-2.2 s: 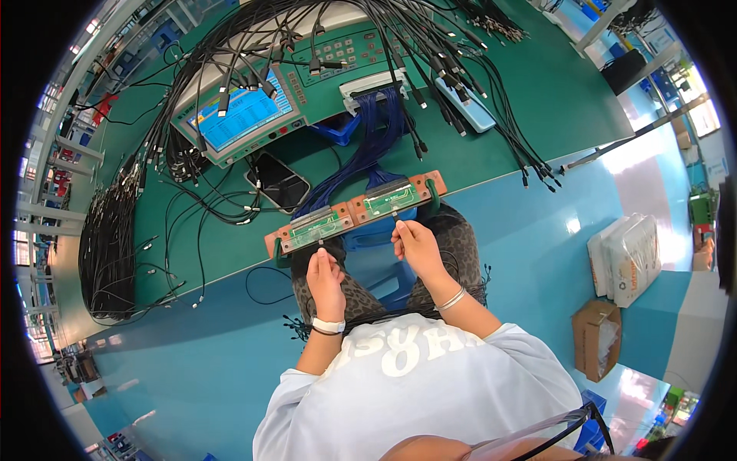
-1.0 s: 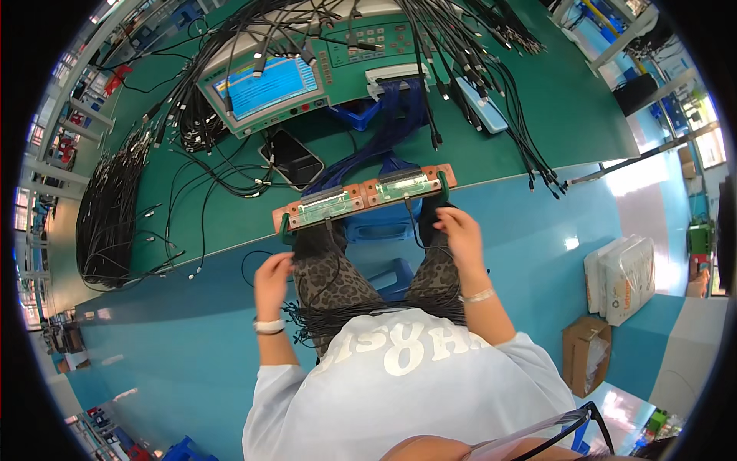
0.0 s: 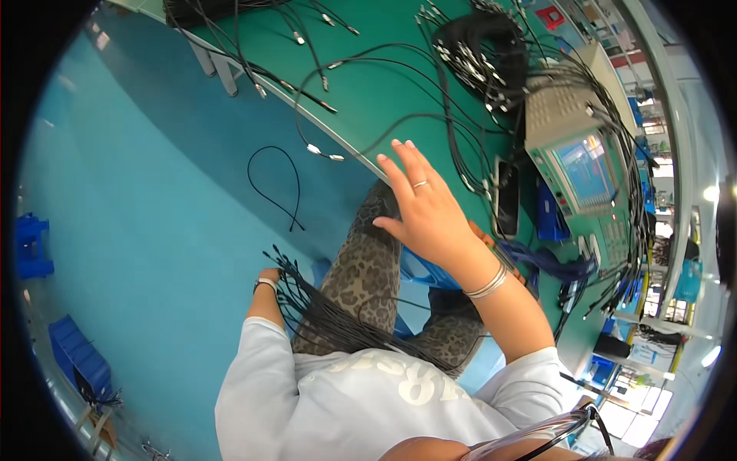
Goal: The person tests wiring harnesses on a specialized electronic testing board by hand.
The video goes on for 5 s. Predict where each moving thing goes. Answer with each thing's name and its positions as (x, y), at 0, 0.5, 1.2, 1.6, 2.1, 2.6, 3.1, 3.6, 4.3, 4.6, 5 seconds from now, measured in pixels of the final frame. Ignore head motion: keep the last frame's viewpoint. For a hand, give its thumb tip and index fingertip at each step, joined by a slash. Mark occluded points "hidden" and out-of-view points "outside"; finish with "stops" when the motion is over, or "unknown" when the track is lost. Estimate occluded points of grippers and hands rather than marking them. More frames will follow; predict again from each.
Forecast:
black USB cable: (267, 146) (267, 146) (267, 146) (259, 160) (273, 146) (265, 175) (269, 154) (270, 235) (262, 238) (259, 241) (282, 231)
bundle of black cables: (351, 332) (351, 332) (351, 332) (351, 332) (351, 332) (351, 332) (350, 337) (364, 333) (343, 341) (347, 341) (385, 333)
left hand: (279, 270)/(275, 273) (298, 240)/(298, 238) (309, 238)/(304, 229) (308, 235)/(302, 228) (302, 229)/(300, 228) (212, 213)/(217, 212) (284, 289)/(285, 277) (303, 289)/(295, 284) (296, 291)/(297, 282) (296, 295)/(298, 283) (309, 296)/(314, 291)
right hand: (390, 219)/(392, 164) (410, 188)/(387, 139) (455, 218)/(472, 186) (460, 219)/(478, 186) (465, 223)/(493, 191) (420, 229)/(414, 189) (401, 326)/(396, 322) (472, 321)/(470, 314) (374, 295)/(358, 280) (394, 315)/(396, 311) (445, 344)/(447, 328)

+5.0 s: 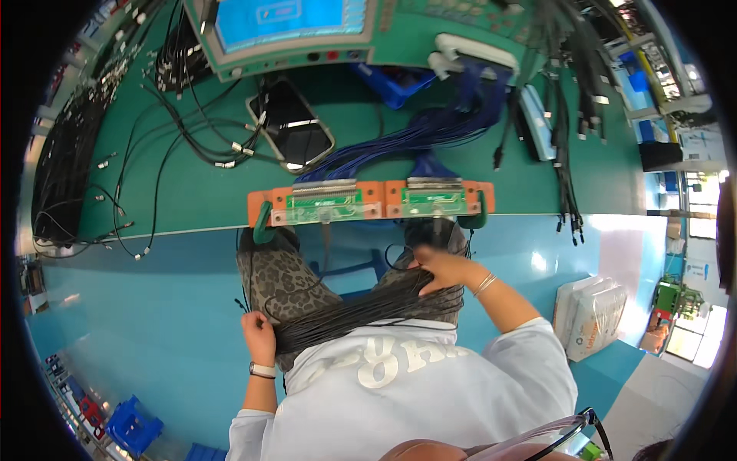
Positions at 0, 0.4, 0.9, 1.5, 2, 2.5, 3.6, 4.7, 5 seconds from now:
black USB cable: (394, 265) (394, 265) (360, 265) (321, 264) (346, 292) (346, 291) hidden hidden hidden
black USB cable: (244, 277) (263, 252) (191, 239) (234, 215) (235, 216) (232, 224) (227, 243) (234, 242) (236, 243)
bundle of black cables: (363, 310) (362, 314) (280, 306) stops
left hand: (263, 324)/(263, 318) (281, 311)/(279, 310) (204, 302)/(207, 294) (221, 268)/(224, 253) (231, 267)/(235, 254) (225, 266)/(229, 255) (209, 249)/(213, 245) (223, 249)/(227, 244) (226, 250)/(232, 244)
right hand: (421, 291)/(420, 269) (451, 325)/(460, 333) (362, 222)/(361, 197) (436, 225)/(418, 231) (432, 224)/(418, 234) (445, 223)/(452, 227) (326, 152)/(337, 127) (281, 156)/(308, 94) (293, 157)/(334, 96)

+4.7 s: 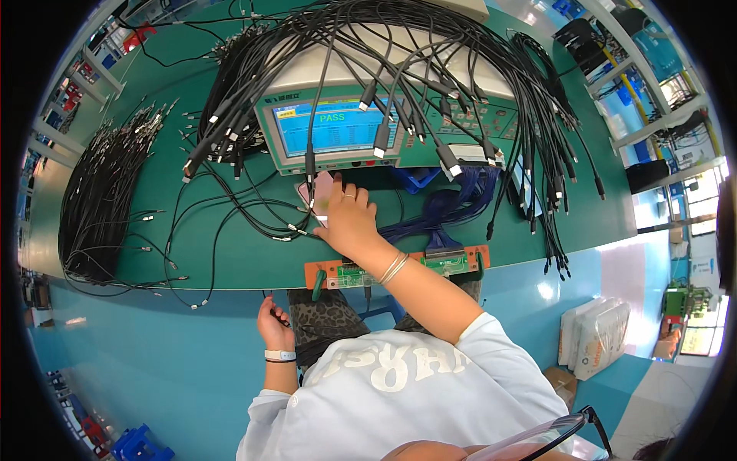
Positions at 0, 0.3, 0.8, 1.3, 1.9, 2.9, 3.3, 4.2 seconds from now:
black USB cable: (265, 290) (268, 292) (273, 291) (270, 289) (276, 290) (283, 290) (284, 295) hidden
black smartphone in pale case: (325, 202) (343, 204) (346, 208) (349, 208) (346, 208) (349, 201) stops
left hand: (267, 300)/(270, 295) (271, 300)/(274, 296) (272, 299)/(276, 292) (272, 299)/(275, 293) (277, 298)/(281, 292) (284, 299)/(287, 293) (288, 301)/(291, 295) (280, 350)/(281, 352)
right hand: (325, 230)/(346, 180) (336, 231)/(367, 182) (344, 229)/(371, 182) (366, 231)/(373, 196) (339, 221)/(365, 184) (363, 227)/(370, 180) stops

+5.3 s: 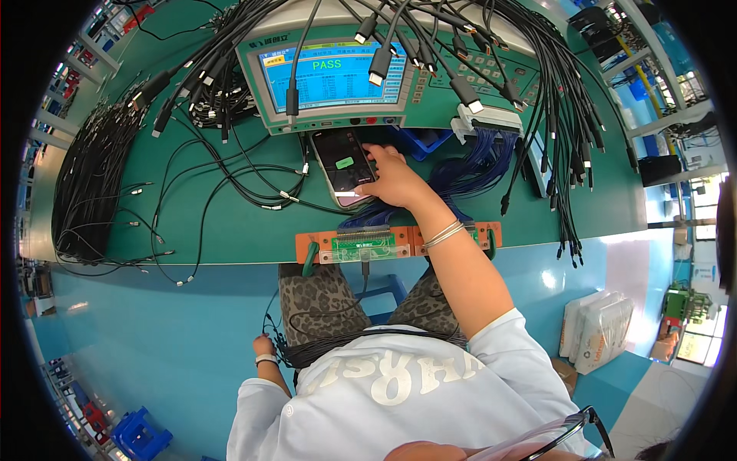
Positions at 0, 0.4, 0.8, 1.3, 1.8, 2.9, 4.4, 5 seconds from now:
black USB cable: (276, 293) (247, 272) (233, 272) (191, 272) (174, 280) (186, 292) (409, 435) (406, 345)
left hand: (263, 334)/(266, 333) (261, 318)/(263, 317) (240, 300)/(242, 298) (188, 283)/(201, 289) (188, 270)/(200, 274) (185, 274)/(200, 280) (116, 386)/(108, 370) (146, 307)/(162, 311)
right hand: (359, 192)/(364, 145) (359, 193)/(365, 147) (361, 193)/(361, 143) (361, 191)/(362, 142) (360, 192)/(361, 144) (330, 176)/(357, 129) (639, 350)/(641, 321) (584, 301)/(579, 290)

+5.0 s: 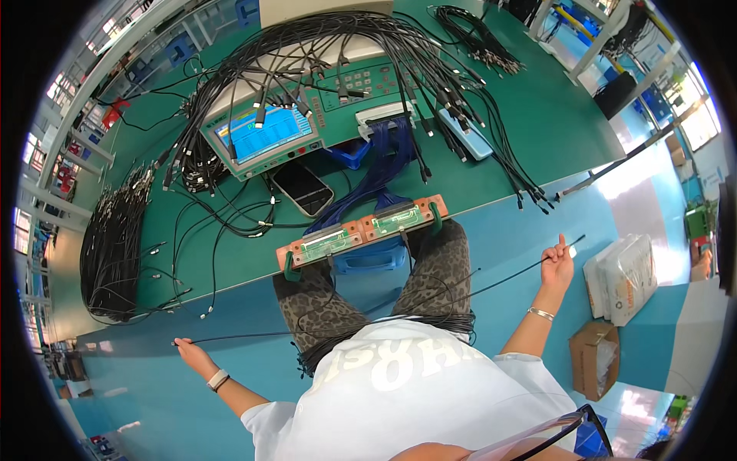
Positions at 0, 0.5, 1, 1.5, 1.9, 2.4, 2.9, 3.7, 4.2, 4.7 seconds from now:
black USB cable: (368, 313) (377, 309) (379, 312) (381, 320) (380, 322) (383, 323) (382, 322) (382, 323) (383, 326) (390, 354)
black USB cable: (386, 319) (379, 322) (371, 303) (370, 300) (372, 299) (373, 299) (373, 299) (373, 298) (374, 298) (354, 305)
left hand: (176, 338)/(190, 341) (317, 276)/(331, 278) (330, 274)/(344, 282) (333, 274)/(345, 284) (332, 266)/(343, 279) (333, 265)/(345, 275) (331, 267)/(344, 276) (331, 264)/(344, 274) (330, 261)/(342, 269) (230, 367)/(221, 366)
right hand: (570, 242)/(562, 234) (419, 239)/(411, 240) (409, 261)/(398, 265) (407, 256)/(399, 259) (403, 246)/(400, 254) (406, 244)/(401, 254) unknown

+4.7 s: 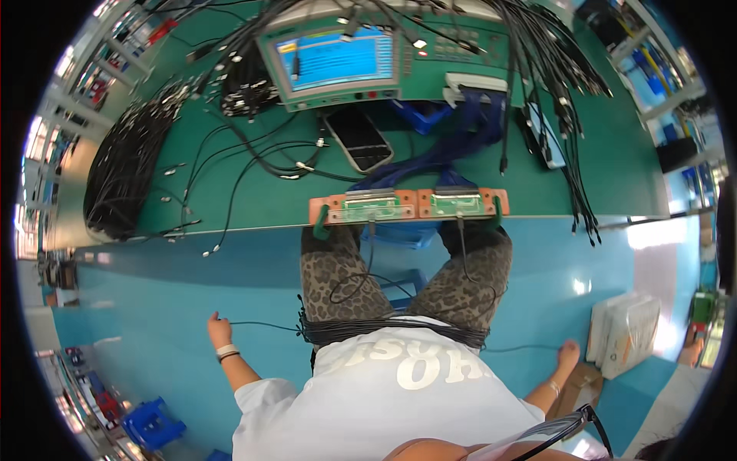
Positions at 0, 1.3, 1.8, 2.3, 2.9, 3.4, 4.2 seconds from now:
black USB cable: (374, 277) (374, 277) (398, 288) (436, 300) (391, 319) hidden hidden
bundle of black cables: (389, 326) (389, 326) (389, 326) (389, 326) (386, 322) (390, 294) (597, 191)
left hand: (222, 311)/(213, 308) (253, 197)/(269, 208) (360, 225)/(375, 228) (298, 286)/(305, 288) (344, 358)/(353, 331) (369, 355)/(360, 345) (612, 326)/(619, 288)
right hand: (571, 338)/(573, 335) outside (486, 239)/(473, 241) (573, 307)/(566, 305) (432, 348)/(433, 323) (457, 341)/(461, 327) (625, 312)/(635, 296)

